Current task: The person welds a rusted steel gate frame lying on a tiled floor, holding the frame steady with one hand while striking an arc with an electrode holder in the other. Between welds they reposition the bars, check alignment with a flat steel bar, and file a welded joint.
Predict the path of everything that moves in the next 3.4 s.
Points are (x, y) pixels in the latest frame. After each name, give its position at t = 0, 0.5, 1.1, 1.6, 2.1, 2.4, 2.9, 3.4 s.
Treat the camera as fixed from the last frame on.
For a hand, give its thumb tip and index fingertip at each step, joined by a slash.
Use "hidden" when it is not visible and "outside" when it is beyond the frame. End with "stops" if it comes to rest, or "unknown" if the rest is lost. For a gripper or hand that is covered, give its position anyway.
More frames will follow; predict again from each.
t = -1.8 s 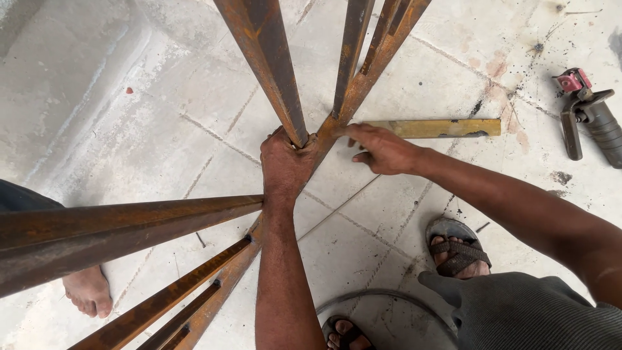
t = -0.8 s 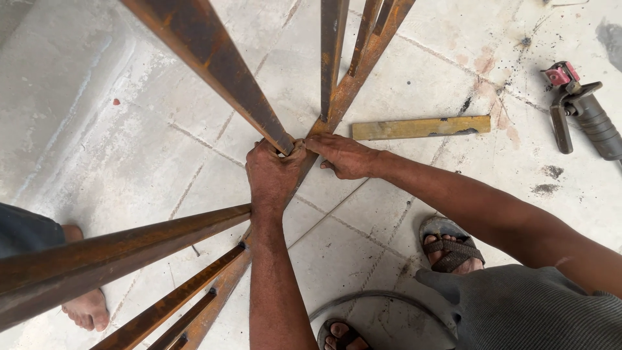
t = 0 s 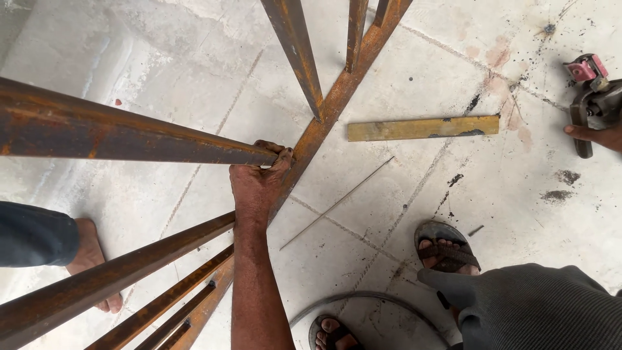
electrode holder with pink tip: (601, 99) (451, 161) (334, 162) (330, 163) (330, 162) (329, 164) (328, 163) (350, 159)
right hand: (565, 129)/(575, 115) (450, 168)/(441, 149) (319, 187)/(341, 169) (316, 191)/(335, 167) (319, 193)/(338, 163) (318, 193)/(335, 164) (316, 193)/(334, 164) (336, 190)/(353, 166)

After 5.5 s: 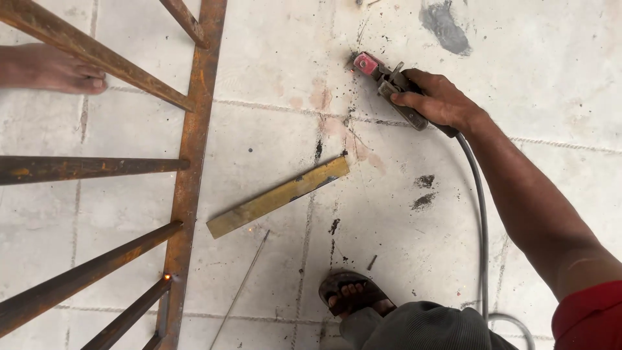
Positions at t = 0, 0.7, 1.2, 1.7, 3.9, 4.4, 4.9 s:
electrode holder with pink tip: (402, 94) (406, 104) (441, 79) (339, 205) (383, 141) hidden hidden
thin welding rod: (240, 289) (240, 289) (240, 289) (249, 274) (290, 166) (319, 125) (355, 73)
short steel spacer piece: (162, 313) (162, 313) (162, 313) (162, 313) (162, 313) (159, 305) (216, 281)
right hand: (393, 100)/(401, 85) (395, 136)/(409, 80) (428, 112)/(453, 74) (361, 227)/(348, 184) (393, 166)/(375, 131) unknown

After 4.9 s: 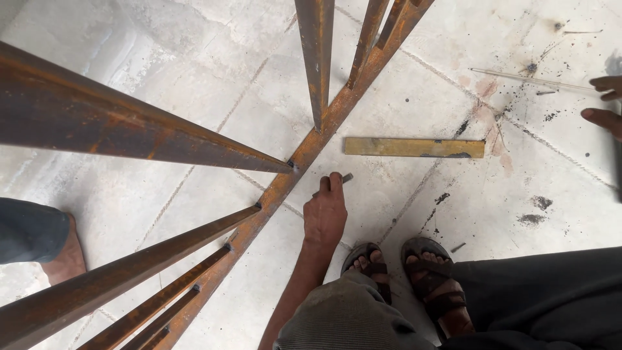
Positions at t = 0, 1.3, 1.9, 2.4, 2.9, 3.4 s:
yellowish flat steel bar: (414, 148) (417, 149) (412, 162) stops
short steel spacer piece: (333, 186) (320, 138) (315, 139) (311, 138) (313, 137) hidden
left hand: (335, 193)/(333, 184) (321, 157)/(314, 148) (318, 155)/(312, 146) (317, 151)/(310, 149) (316, 155)/(310, 150) (350, 82)/(312, 63)
right hand: (578, 112)/(596, 87) (427, 164)/(420, 130) (386, 138)/(369, 109) (329, 132)/(324, 123) (330, 132)/(320, 120) (335, 126)/(325, 118)

